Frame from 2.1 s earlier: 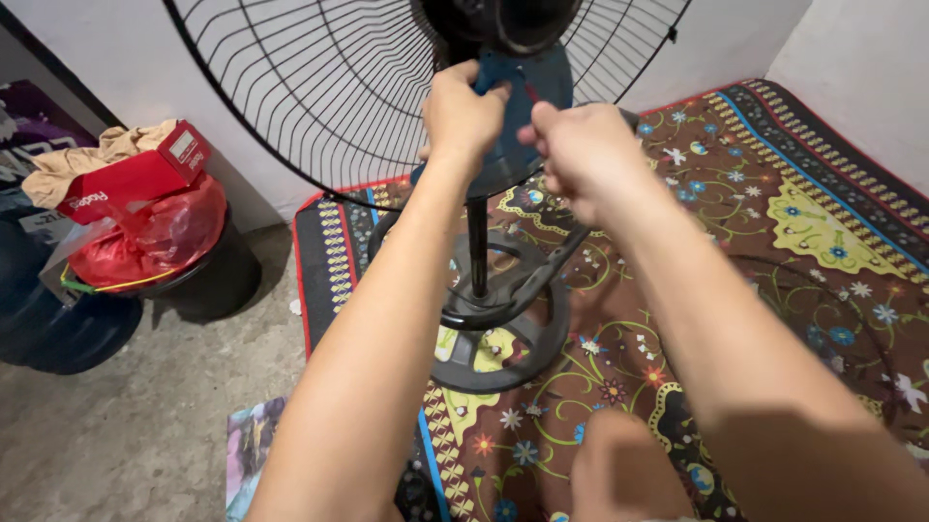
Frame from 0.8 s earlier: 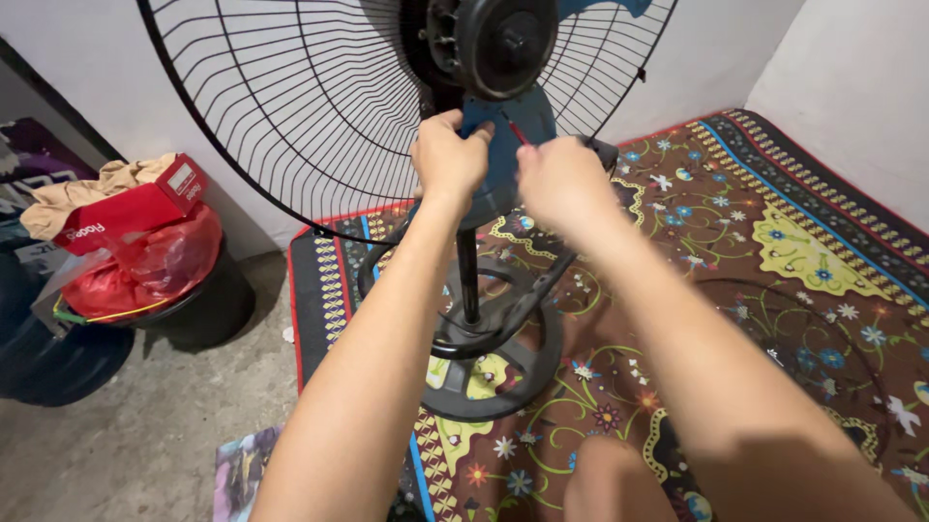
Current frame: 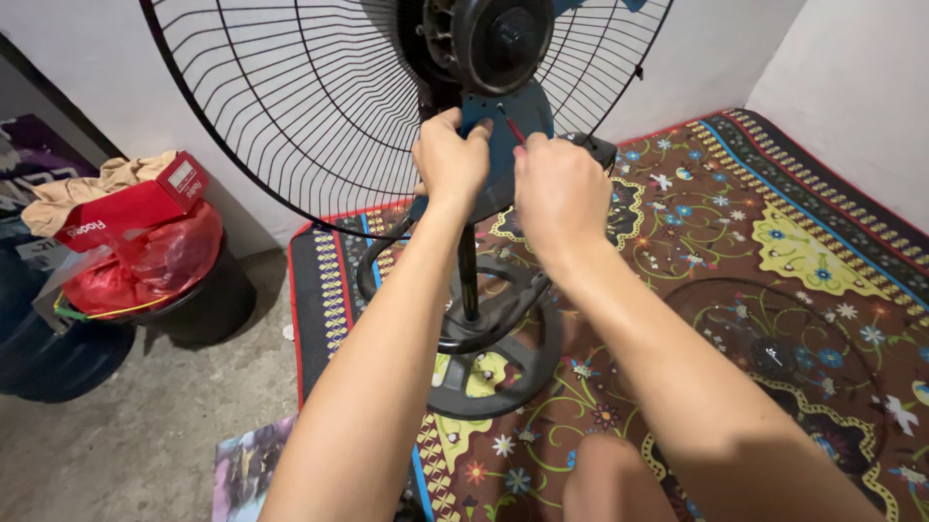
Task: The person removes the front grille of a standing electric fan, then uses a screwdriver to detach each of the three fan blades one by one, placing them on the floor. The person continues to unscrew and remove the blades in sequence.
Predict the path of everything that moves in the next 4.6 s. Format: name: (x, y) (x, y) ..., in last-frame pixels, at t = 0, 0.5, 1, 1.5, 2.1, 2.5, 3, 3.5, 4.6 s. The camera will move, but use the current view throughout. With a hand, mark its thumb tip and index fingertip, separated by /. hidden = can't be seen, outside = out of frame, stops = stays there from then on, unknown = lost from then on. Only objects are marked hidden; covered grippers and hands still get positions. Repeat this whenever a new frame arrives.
red screwdriver with clear handle: (518, 136) (524, 140) (524, 143) (528, 150) (534, 150) (535, 150) (530, 149) (518, 152) (543, 133)
right hand: (517, 148)/(532, 161) (523, 155)/(541, 165) (519, 153)/(541, 155) (530, 168)/(547, 153) (530, 159)/(550, 158) (533, 150)/(551, 149) (525, 152)/(537, 168) (517, 161)/(525, 179) (523, 157)/(538, 154)

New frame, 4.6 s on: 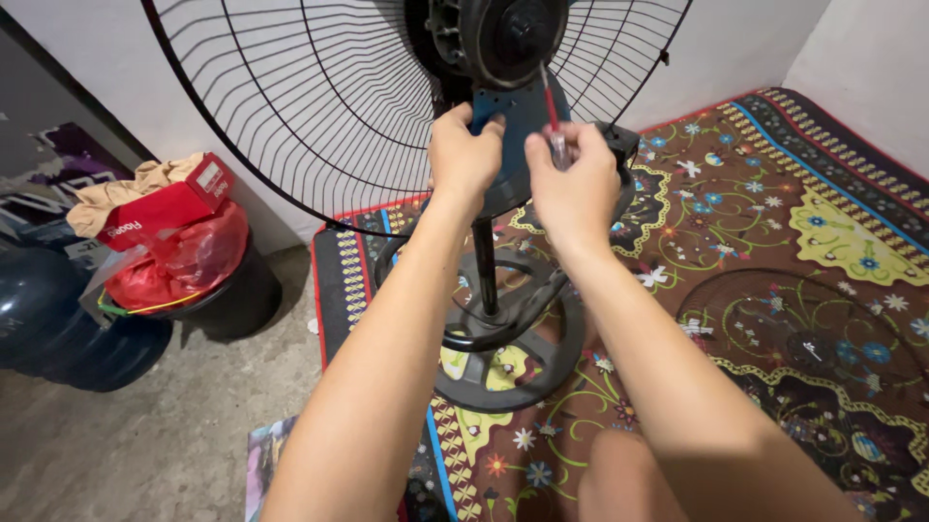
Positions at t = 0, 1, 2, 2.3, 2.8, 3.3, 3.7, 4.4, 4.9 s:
red screwdriver with clear handle: (553, 119) (533, 136) (441, 458) (441, 461) (427, 462) (367, 444) (367, 444) (504, 179) (527, 105)
blue fan blade: (515, 145) (498, 120) hidden hidden hidden hidden hidden (454, 131) (489, 130)
left hand: (499, 117)/(494, 118) (473, 134)/(446, 98) (414, 520)/(410, 513) (425, 513)/(424, 507) (399, 502)/(400, 495) (364, 510)/(366, 504) (338, 485)/(340, 477) (465, 194)/(427, 157) (487, 95)/(419, 58)
right hand: (532, 145)/(549, 141) (498, 140)/(496, 147) (434, 464)/(443, 470) (438, 467)/(443, 463) (433, 464)/(435, 457) (363, 451)/(368, 445) (357, 452)/(365, 447) (496, 204)/(485, 213) (534, 121)/(534, 134)

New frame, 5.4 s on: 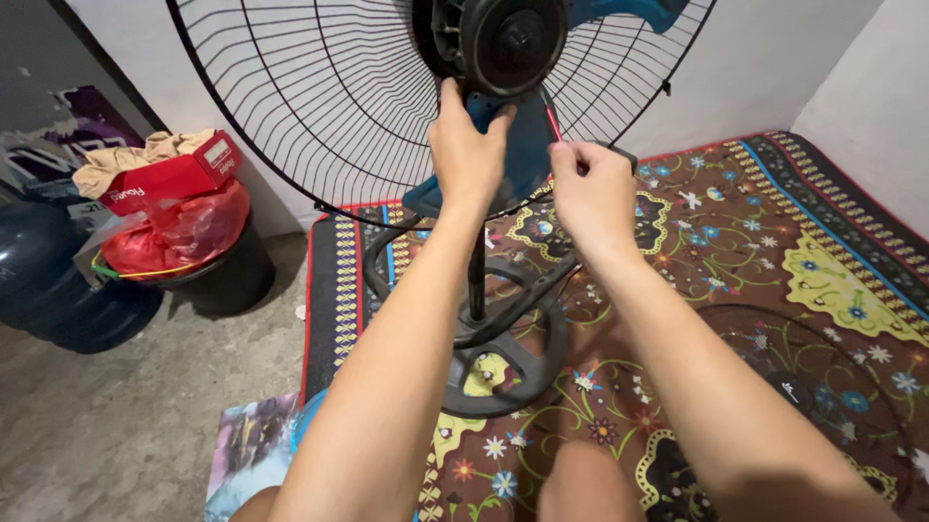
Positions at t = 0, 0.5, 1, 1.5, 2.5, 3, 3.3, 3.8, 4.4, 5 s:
red screwdriver with clear handle: (556, 129) (554, 131) (559, 144) (569, 141) (563, 133) (553, 113) (556, 112) (553, 106) (562, 116) (564, 111)
right hand: (558, 140)/(558, 151) (557, 146)/(561, 151) (562, 152)/(566, 154) (567, 149)/(573, 155) (565, 147)/(555, 152) (553, 128)/(565, 144) (567, 110)/(564, 150) (565, 112)/(568, 144) (576, 114)/(584, 155) (568, 120)/(584, 143)

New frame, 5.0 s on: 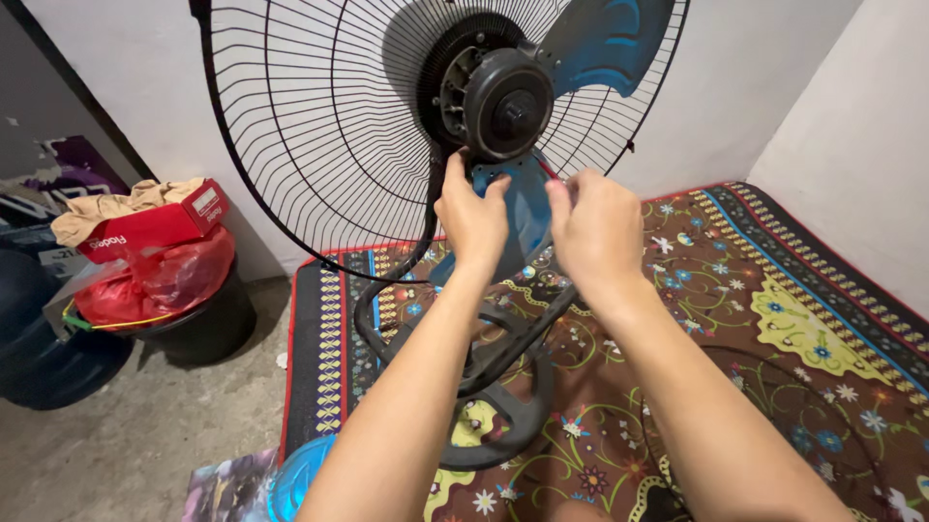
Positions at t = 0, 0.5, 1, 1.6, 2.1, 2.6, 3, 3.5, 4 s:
red screwdriver with clear handle: (552, 173) (546, 175) (549, 176) (561, 189) (560, 144) (556, 165) (460, 270) (273, 428) (328, 510)
blue fan blade: (520, 218) (518, 216) (523, 218) (523, 224) (514, 235) (511, 252) (434, 344) outside outside
left hand: (505, 177)/(471, 150) (503, 182)/(466, 153) (505, 181)/(472, 156) (507, 184)/(467, 164) (508, 185)/(468, 164) (518, 205)/(463, 181) (438, 301)/(384, 270) (266, 476)/(214, 462) outside
right hand: (556, 181)/(570, 200) (545, 190)/(559, 194) (555, 186)/(567, 199) (561, 204)/(579, 192) (531, 162)/(541, 152) (544, 175)/(559, 174) (461, 279)/(468, 266) (284, 444)/(297, 433) outside

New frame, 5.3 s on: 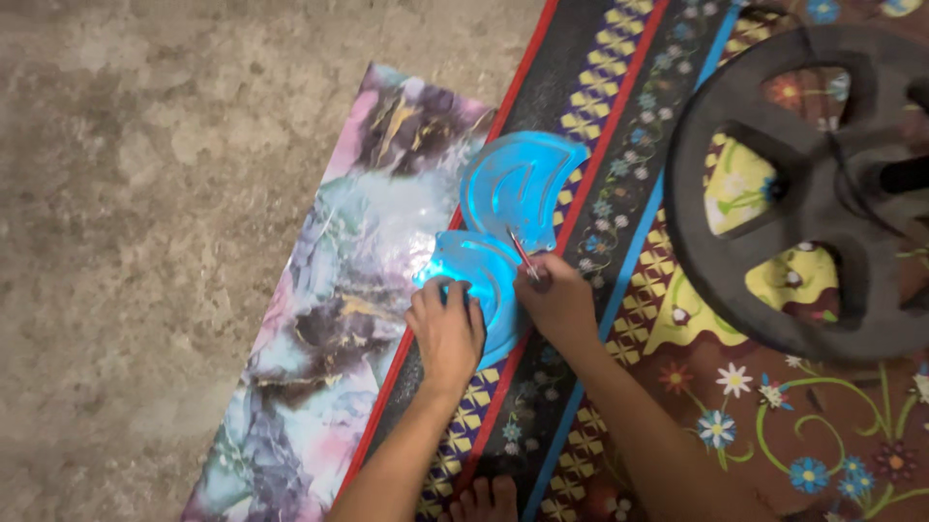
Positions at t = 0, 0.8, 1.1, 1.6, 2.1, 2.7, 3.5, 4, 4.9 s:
red screwdriver with clear handle: (525, 258) outside hidden hidden hidden hidden hidden hidden hidden
right hand: (517, 277)/(527, 269) outside unknown

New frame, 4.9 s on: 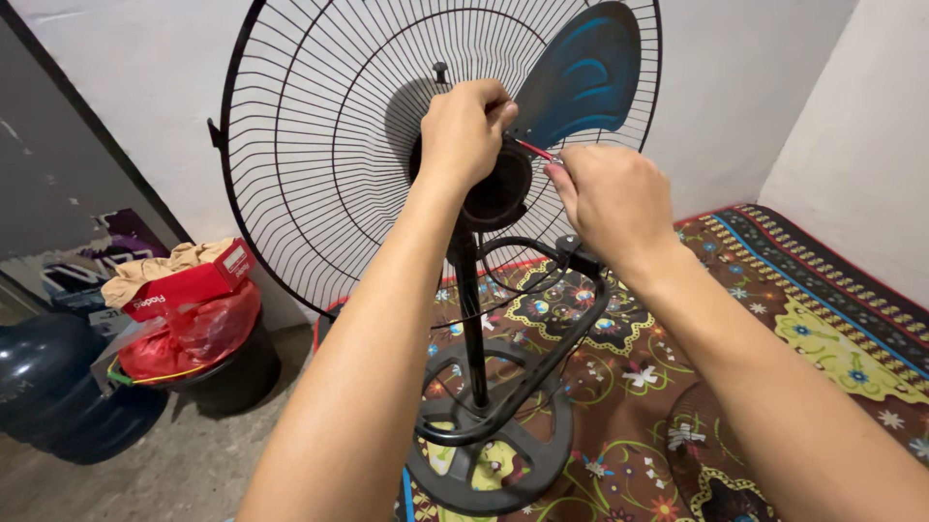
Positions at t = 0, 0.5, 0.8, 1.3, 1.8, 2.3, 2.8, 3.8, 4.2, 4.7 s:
red screwdriver with clear handle: (540, 152) (536, 154) (533, 157) (530, 155) (539, 159) (543, 157) (545, 162) (554, 157) (532, 158) (518, 146)
blue fan blade: (584, 78) (582, 87) (582, 85) (582, 91) (582, 86) (580, 79) (580, 70) (552, 56) (506, 61) (463, 67)
left hand: (515, 105)/(508, 105) (515, 108)/(508, 108) (516, 105)/(509, 105) (516, 110)/(507, 113) (516, 110)/(509, 111) (512, 109)/(507, 109) (509, 109)/(505, 108) (494, 119)/(488, 106) (467, 134)/(464, 124) (446, 150)/(444, 137)
right hand: (548, 169)/(568, 174) (543, 166)/(563, 172) (544, 158)/(540, 196) (539, 163)/(556, 186) (552, 158)/(561, 172) (549, 177)/(565, 170) (557, 182)/(566, 168) (555, 163)/(569, 160) (533, 167)/(548, 161) (515, 155)/(534, 145)

